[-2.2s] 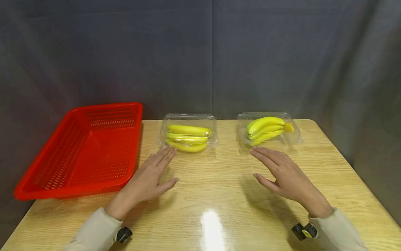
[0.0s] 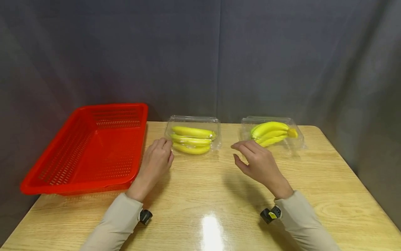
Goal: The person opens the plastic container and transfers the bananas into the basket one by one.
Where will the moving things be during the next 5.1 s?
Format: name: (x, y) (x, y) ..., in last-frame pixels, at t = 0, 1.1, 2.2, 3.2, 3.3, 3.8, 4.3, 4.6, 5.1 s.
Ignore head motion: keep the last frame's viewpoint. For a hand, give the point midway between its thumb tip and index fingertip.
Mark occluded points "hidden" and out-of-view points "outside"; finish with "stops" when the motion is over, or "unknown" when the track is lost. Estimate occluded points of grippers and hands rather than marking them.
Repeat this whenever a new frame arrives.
right hand: (233, 150) (223, 151) (217, 148) (217, 148) (217, 148) (220, 148) (218, 146) stops

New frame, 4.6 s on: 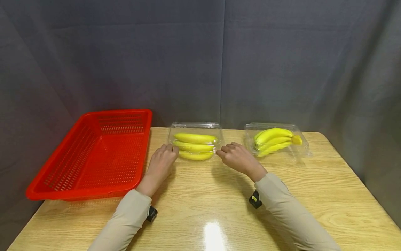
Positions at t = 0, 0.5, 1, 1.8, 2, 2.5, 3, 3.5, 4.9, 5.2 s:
clear plastic clamshell container: (196, 142) (196, 142) (200, 144) (203, 147) (204, 147) stops
bunch of three yellow bananas: (195, 146) (195, 146) (199, 149) (203, 151) (203, 151) (203, 152) (204, 152) (204, 152) (205, 157) (205, 157)
left hand: (174, 151) (175, 150) (178, 152) (182, 152) (182, 152) (182, 152) (184, 152) (185, 150) (182, 149) (185, 150)

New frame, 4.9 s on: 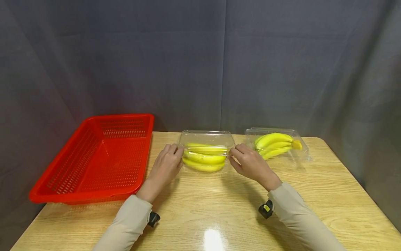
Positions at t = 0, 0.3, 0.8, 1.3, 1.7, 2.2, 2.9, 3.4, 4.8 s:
left hand: (183, 153) (186, 153) (186, 151) (187, 150) (186, 148) (187, 146) (187, 140) (185, 136) (187, 144)
right hand: (229, 155) (229, 155) (229, 152) (231, 150) (232, 147) (233, 144) (233, 141) (235, 137) (228, 148)

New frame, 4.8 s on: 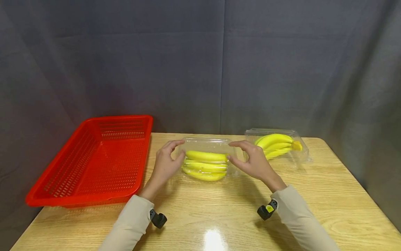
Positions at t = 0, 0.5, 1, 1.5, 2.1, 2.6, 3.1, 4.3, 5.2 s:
left hand: (186, 145) (191, 155) (192, 161) (191, 162) (192, 155) (190, 149) (188, 141) (184, 131) (182, 129)
right hand: (227, 150) (226, 157) (226, 163) (228, 165) (228, 158) (227, 151) (228, 144) (236, 131) (235, 130)

